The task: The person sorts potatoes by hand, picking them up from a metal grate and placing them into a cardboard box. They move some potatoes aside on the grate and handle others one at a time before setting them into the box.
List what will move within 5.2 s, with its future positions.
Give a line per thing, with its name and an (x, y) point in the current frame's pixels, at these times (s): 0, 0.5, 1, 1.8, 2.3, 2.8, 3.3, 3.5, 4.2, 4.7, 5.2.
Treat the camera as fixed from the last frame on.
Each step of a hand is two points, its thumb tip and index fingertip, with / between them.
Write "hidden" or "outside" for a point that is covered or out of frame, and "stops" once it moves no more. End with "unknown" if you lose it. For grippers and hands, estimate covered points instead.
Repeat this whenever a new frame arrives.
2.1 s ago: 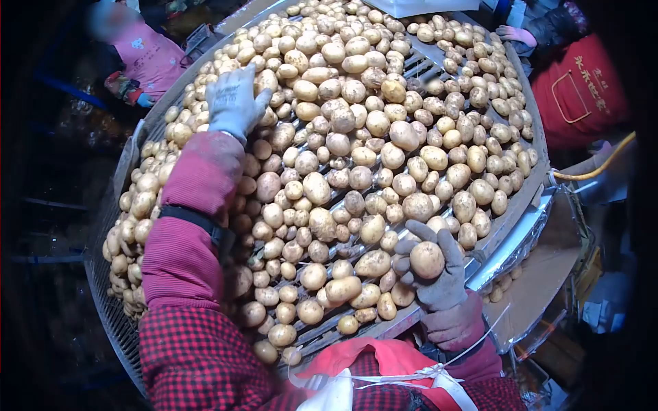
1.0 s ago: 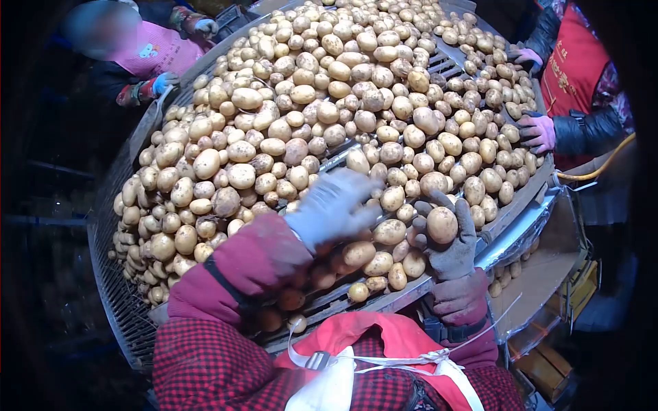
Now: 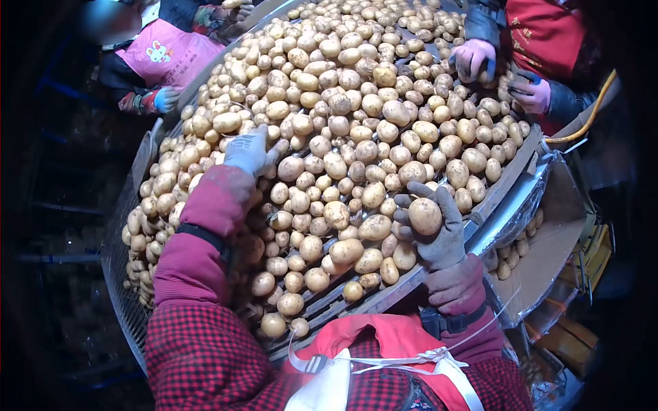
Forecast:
round yellow potato: (425, 216) (418, 235) (400, 251) (401, 256) (408, 256) (405, 254) (406, 253) (402, 254) (483, 311) (541, 309) hidden
round pinkish potato: (291, 169) (292, 174) (389, 220) (388, 218) (399, 220) (398, 219) (398, 219) (393, 219) (496, 274) (551, 307) hidden
smooth golden potato: (273, 325) (273, 325) (273, 325) (273, 325) (273, 325) (273, 325) (278, 321) (295, 305) (476, 282) (544, 298) hidden
left hand: (281, 149)/(265, 127) (284, 172)/(270, 162) (307, 171)/(295, 149) (378, 242)/(378, 193) (220, 276)/(203, 254) (251, 307)/(236, 285) (293, 329)/(264, 309) (313, 316)/(281, 283) (471, 307)/(484, 240) (424, 315)/(434, 280) (272, 287)/(265, 262)
right hand: (415, 213)/(419, 182) (430, 201)/(399, 213) (407, 211)/(374, 204) (421, 224)/(381, 208) (426, 212)/(381, 199) (413, 216)/(381, 200) (401, 217)/(377, 197) (409, 212)/(372, 202) (522, 273)/(509, 248) (556, 314)/(552, 310) (477, 259)/(467, 224)

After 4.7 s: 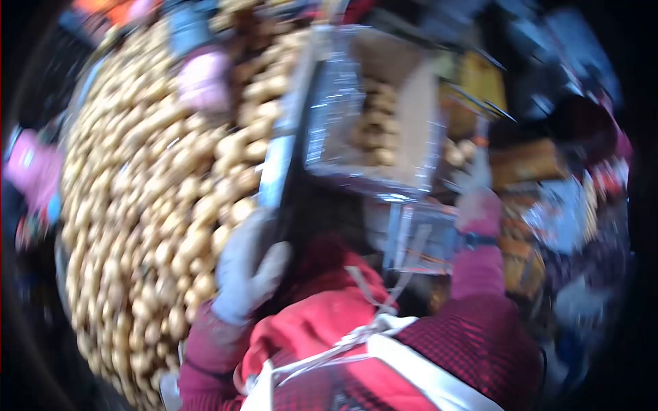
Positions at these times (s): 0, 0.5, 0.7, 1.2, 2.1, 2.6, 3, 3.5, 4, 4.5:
pale oval potato: hidden hidden hidden hidden hidden hidden hidden (195, 119) (239, 202) (267, 194)
large pale potato: hidden hidden hidden hidden hidden hidden (170, 228) (148, 215) (220, 175) (249, 163)
left hand: (284, 250)/(269, 212) (159, 316)/(139, 299) (159, 311)/(147, 288) (163, 287)/(157, 270) (248, 243)/(247, 223) (245, 270)/(237, 245) (211, 249)/(196, 218) (148, 216)/(147, 200) (192, 196)/(184, 162) (211, 209)/(212, 170)
right hand: (475, 150)/(468, 150) (271, 161)/(254, 142) (242, 189)/(230, 180) (246, 179)/(236, 173) (443, 195)/(430, 180) (405, 148)/(408, 127) (158, 182)/(154, 153) (196, 93)/(182, 104) (225, 148)/(204, 169) (263, 134)/(227, 152)

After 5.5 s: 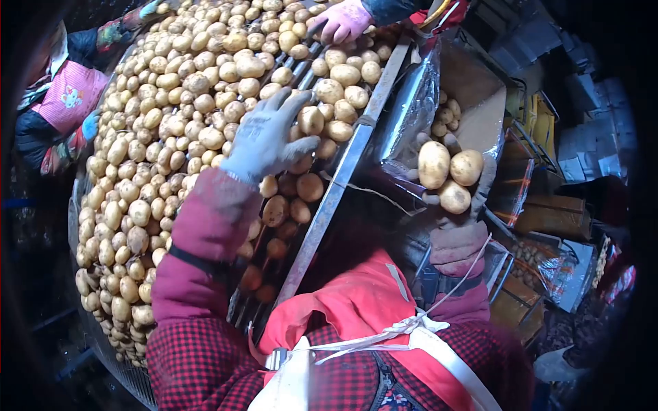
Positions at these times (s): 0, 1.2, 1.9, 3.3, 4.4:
handful of medium potatoes: hidden (319, 86) (355, 85) hidden hidden
left hand: (317, 142)/(307, 92) (289, 138)/(288, 114) (271, 100)/(272, 83) (242, 97)/(229, 76) (222, 167)/(215, 143)
right hand: (492, 158)/(450, 134) (314, 100)/(317, 79) (360, 59)/(339, 64) (281, 125)/(277, 112) (293, 160)/(287, 138)

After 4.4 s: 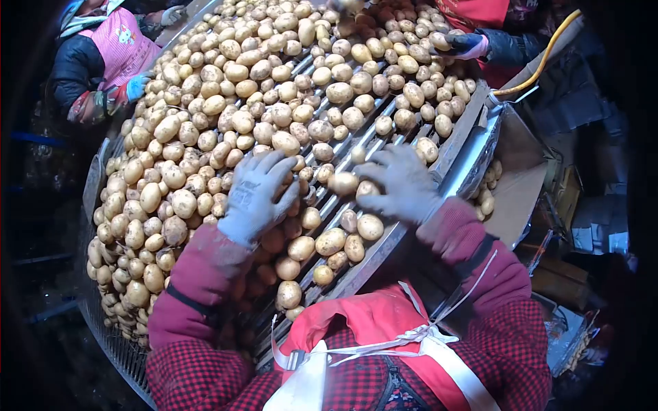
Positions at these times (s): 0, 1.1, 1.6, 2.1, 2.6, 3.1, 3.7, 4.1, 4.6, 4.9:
handful of small potatoes: hidden hidden (435, 136) (453, 169) (413, 152) (403, 151) (394, 145) (402, 150) stops
left hand: (293, 186)/(292, 160) (331, 183)/(327, 164) (328, 155)/(325, 134) (388, 174)/(400, 156) (400, 157)/(409, 125) (323, 118)/(329, 99) (363, 117)/(360, 89) (328, 86)/(314, 75) (303, 101)/(310, 96) (287, 110)/(309, 107)
right hand: (366, 199)/(363, 175) (333, 142)/(337, 133) (448, 118)/(427, 102) (474, 153)/(445, 138) (437, 137)/(410, 123) (421, 119)/(386, 111) (408, 126)/(384, 113) (419, 121)/(387, 108) stops

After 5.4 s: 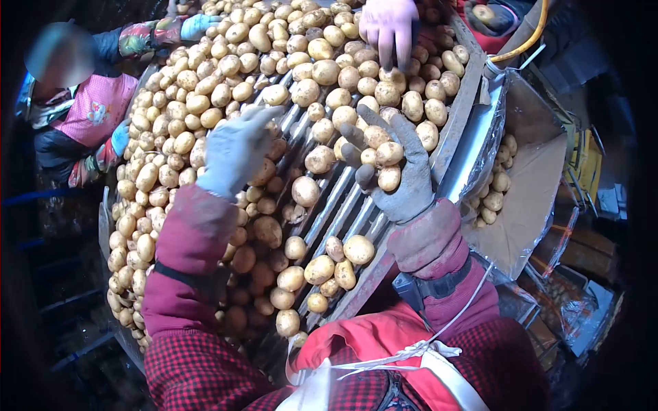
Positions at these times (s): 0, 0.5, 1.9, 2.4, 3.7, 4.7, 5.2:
handful of small potatoes: (382, 155) (374, 154) (374, 151) (373, 153) (423, 244) (593, 178) hidden
left hand: (265, 134)/(279, 110) (316, 112)/(325, 86) (247, 167)/(252, 129) (281, 188)/(299, 170) (431, 263)/(455, 233) (426, 263)/(450, 239) (431, 268)/(453, 243)
right hand: (398, 120)/(364, 111) (397, 119)/(358, 111) (366, 159)/(374, 104) (364, 159)/(382, 100) (434, 199)/(409, 197) (610, 180)/(602, 175) (589, 198)/(585, 181)

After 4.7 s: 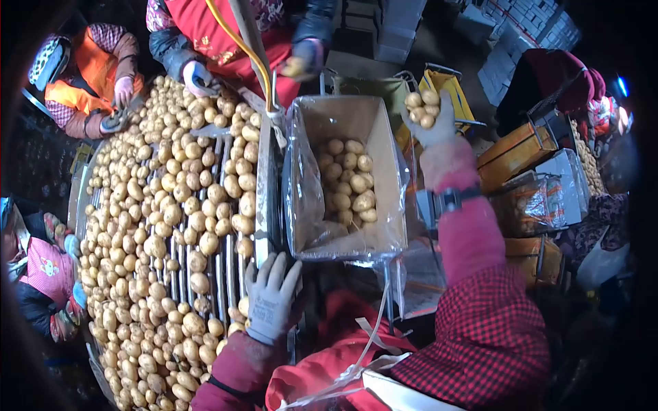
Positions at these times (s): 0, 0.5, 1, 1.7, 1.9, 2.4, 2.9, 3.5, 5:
left hand: (300, 291)/(298, 264) (301, 293)/(297, 266) (213, 354)/(192, 335) (253, 325)/(243, 300) (202, 328)/(192, 313) (180, 317)/(164, 299) (150, 281)/(141, 278) (163, 236)/(147, 232) (131, 257)/(123, 249)
right hand: (442, 90)/(429, 96) (438, 124)/(428, 116) (230, 316)/(215, 303) (217, 262)/(208, 248) (197, 299)/(183, 288) (201, 302)/(195, 300) (171, 263)/(158, 254) (177, 258)/(162, 248) (172, 258)/(168, 245)

